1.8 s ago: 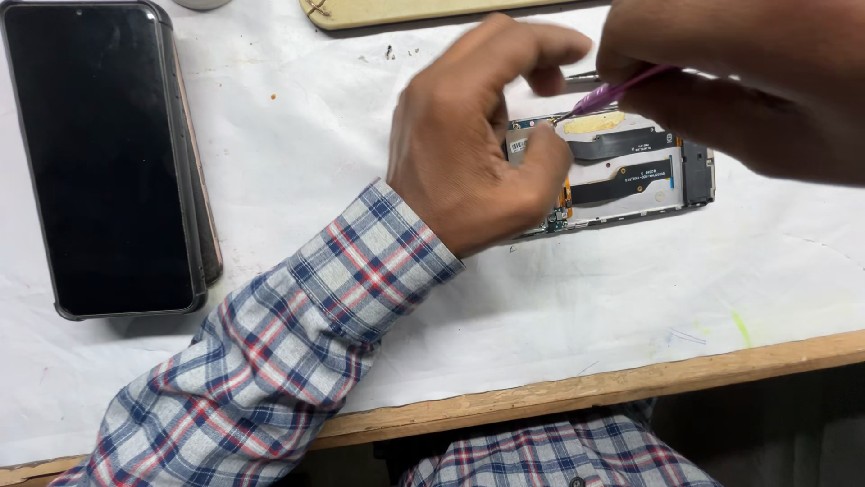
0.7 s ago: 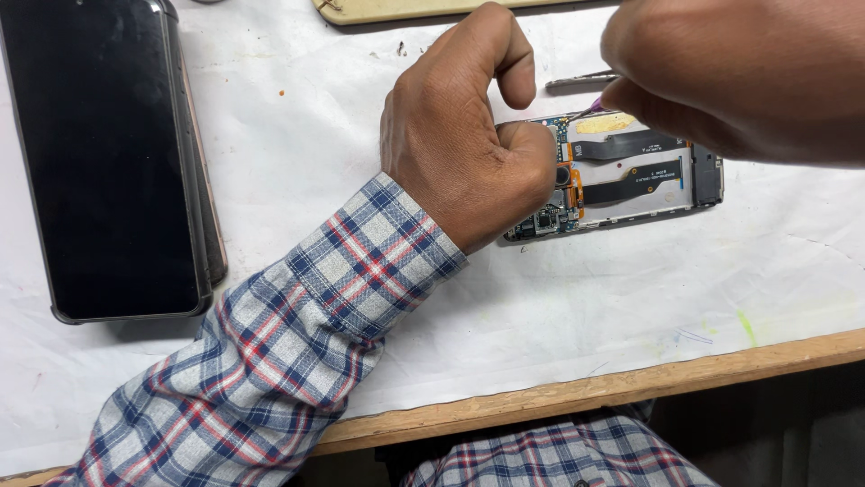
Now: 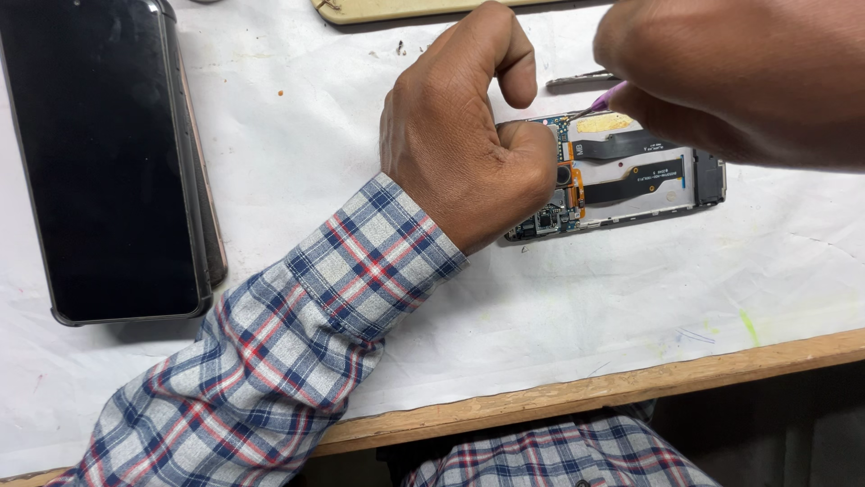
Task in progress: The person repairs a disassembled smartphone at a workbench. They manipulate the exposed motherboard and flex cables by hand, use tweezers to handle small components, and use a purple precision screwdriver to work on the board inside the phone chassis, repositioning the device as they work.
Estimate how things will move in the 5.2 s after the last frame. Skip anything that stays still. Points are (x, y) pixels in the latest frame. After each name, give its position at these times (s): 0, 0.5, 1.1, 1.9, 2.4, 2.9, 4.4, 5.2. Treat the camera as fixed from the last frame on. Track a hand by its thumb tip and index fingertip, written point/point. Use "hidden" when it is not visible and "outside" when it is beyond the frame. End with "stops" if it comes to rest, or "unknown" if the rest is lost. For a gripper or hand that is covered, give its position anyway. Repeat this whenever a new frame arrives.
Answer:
purple precision screwdriver: (607, 97) (614, 99) (610, 102) (531, 13) outside hidden outside (711, 12)
left hand: (503, 126)/(512, 97) (503, 127)/(513, 99) (503, 124)/(512, 99) (523, 120)/(510, 114) (560, 136)/(523, 149) (571, 148)/(512, 187) (549, 58)/(527, 4) (550, 56)/(550, 45)
right hand: (637, 119)/(662, 101) (630, 117)/(647, 92) (651, 102)/(648, 90) (615, 81)/(598, 66) outside unknown

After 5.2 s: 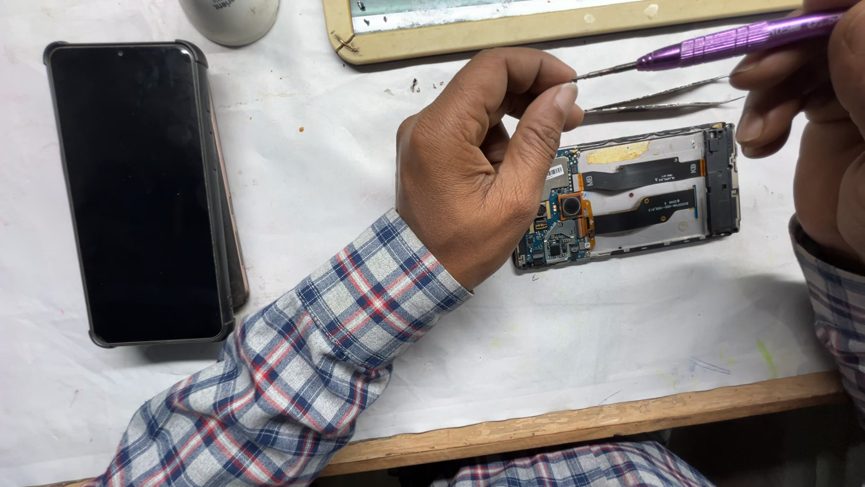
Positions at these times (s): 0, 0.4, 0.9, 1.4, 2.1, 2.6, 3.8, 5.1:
purple precision screwdriver: (730, 42) (730, 44) (729, 48) (722, 59) (714, 87) (710, 136) (722, 140) (662, 107)
disassembled smartphone: (626, 196) (626, 196) (626, 196) (626, 196) (626, 196) (626, 196) (626, 196) (610, 212)
left hand: (560, 102)/(561, 90) (573, 109)/(560, 82) (568, 103)/(561, 95) (568, 110)/(568, 98) (571, 124)/(573, 115) (503, 121)/(509, 58) (488, 116)/(499, 49) (554, 170)/(574, 94)
right hand: outside/(776, 101) outside/(772, 107) (864, 45)/(777, 96) (860, 58)/(793, 50) (826, 97)/(766, 103) (809, 126)/(759, 131) (666, 156)/(671, 123) (588, 155)/(623, 129)

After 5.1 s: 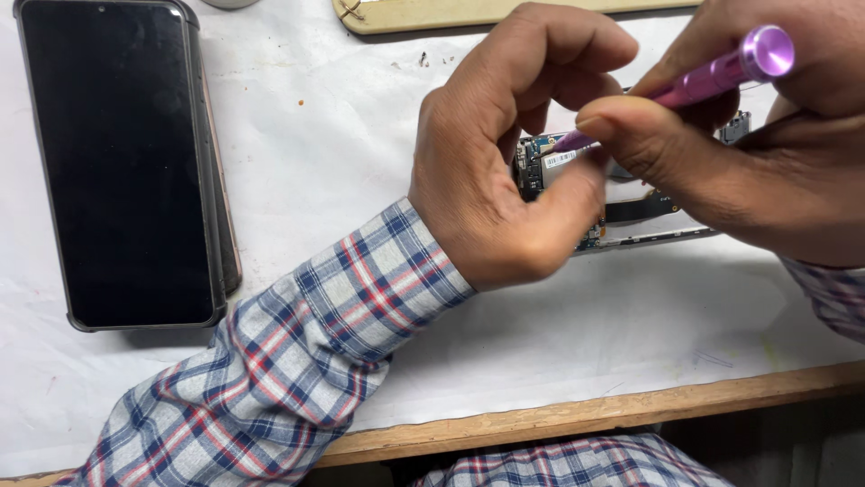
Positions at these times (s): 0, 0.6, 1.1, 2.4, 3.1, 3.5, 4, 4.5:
purple precision screwdriver: (689, 88) (637, 108) (598, 112) hidden hidden hidden (592, 12) outside
disassembled smartphone: (624, 200) (632, 192) (628, 191) (610, 217) (604, 223) (591, 233) (633, 192) (633, 193)
left hand: (571, 154)/(601, 69) (573, 140)/(577, 16) (524, 122)/outside (496, 85)/(514, 27) (506, 193)/(497, 138) (502, 198)/(493, 147) (507, 200)/(456, 177) (512, 209)/(458, 197)
right hand: (607, 138)/(646, 111) (621, 136)/(598, 88) (599, 138)/(600, 112) (651, 115)/(647, 101) (624, 123)/(582, 112) (621, 125)/(583, 106) (637, 79)/(640, 82) outside/(542, 2)

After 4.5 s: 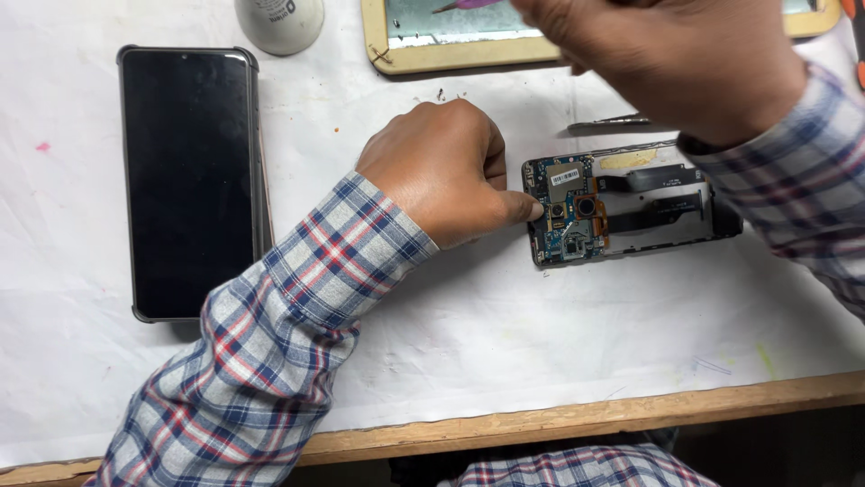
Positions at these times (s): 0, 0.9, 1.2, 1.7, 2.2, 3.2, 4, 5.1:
purple precision screwdriver: (476, 4) (479, 9) (647, 40) (704, 78) (716, 72) (715, 86) (718, 102) (717, 120)
left hand: (522, 217)/(473, 206) (526, 215)/(479, 203) (532, 178)/(502, 179) (538, 89)/(556, 77) (515, 80)/(553, 70) (532, 72)/(558, 81) (542, 78)/(565, 111) (511, 160)/(522, 105)
right hand: (541, 16)/(548, 36) (559, 22)/(552, 36) (686, 64)/(655, 61) (779, 87)/(739, 80) (787, 82)/(744, 81) (794, 102)/(744, 79) (782, 115)/(745, 100) (787, 135)/(747, 123)

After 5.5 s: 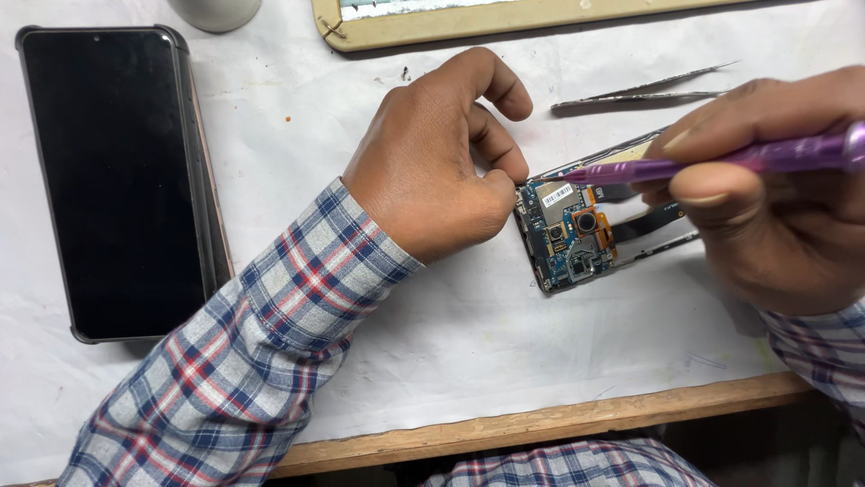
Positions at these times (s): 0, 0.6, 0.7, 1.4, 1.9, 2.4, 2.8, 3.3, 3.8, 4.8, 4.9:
purple precision screwdriver: (710, 162) (688, 182) (688, 182) (673, 171) (659, 137) (583, 158) (547, 182) hidden hidden hidden hidden
disassembled smartphone: (622, 210) (621, 213) (621, 213) (619, 226) (619, 226) (619, 226) (616, 232) (598, 243) stops
left hand: (486, 173)/(510, 111) (491, 170)/(510, 105) (493, 169)/(511, 103) (548, 213)/(574, 162) (589, 200)/(591, 165) (519, 186)/(537, 138) (514, 226)/(486, 179) (512, 225)/(473, 187) (515, 226)/(487, 178) (515, 228)/(471, 187) (514, 229)/(469, 188)
right hand: (691, 191)/(696, 134) (651, 219)/(691, 139) (650, 220)/(690, 141) (612, 208)/(660, 134) (613, 190)/(619, 128) (596, 195)/(615, 162) (595, 203)/(655, 179) (617, 177)/(608, 149) (612, 158)/(541, 132) (625, 149)/(573, 120) (645, 144)/(614, 126)

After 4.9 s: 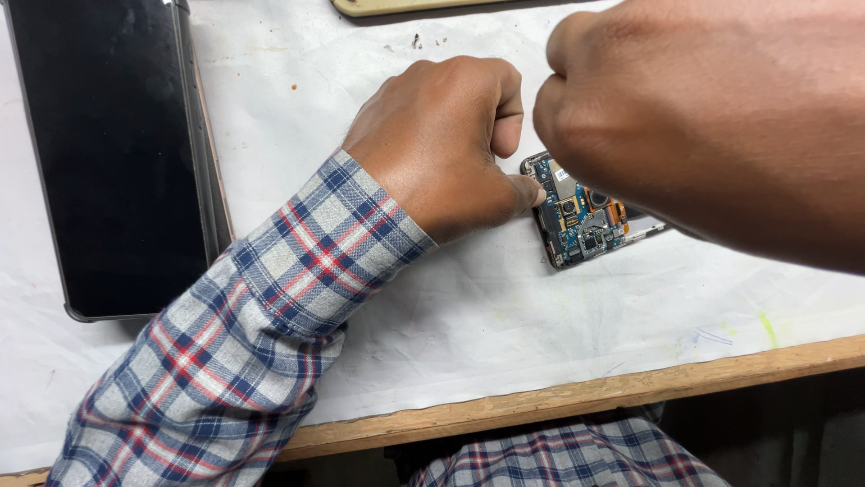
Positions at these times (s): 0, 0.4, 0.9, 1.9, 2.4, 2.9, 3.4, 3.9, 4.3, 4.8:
purple precision screwdriver: hidden hidden hidden hidden (668, 118) (699, 90) (692, 113) (758, 75) (808, 47) (848, 57)
disassembled smartphone: (604, 216) (596, 225) (584, 234) (578, 240) (636, 191) (641, 180) stops
left hand: (527, 200)/(483, 158) (529, 199)/(496, 152) (525, 197)/(488, 154) (520, 196)/(493, 157) (538, 184)/(495, 155) (422, 112)/(324, 64) (422, 96)/(336, 56) (600, 104)/(566, 93) (597, 75)/(564, 84) (582, 70)/(568, 72)
right hand: (660, 112)/(630, 94) (618, 121)/(560, 84) (655, 134)/(683, 149) (634, 148)/(650, 145) (658, 144)/(658, 105) (686, 108)/(690, 88) (685, 130)/(686, 99) (766, 73)/(771, 40) (765, 86)/(775, 51) (818, 60)/(831, 15)

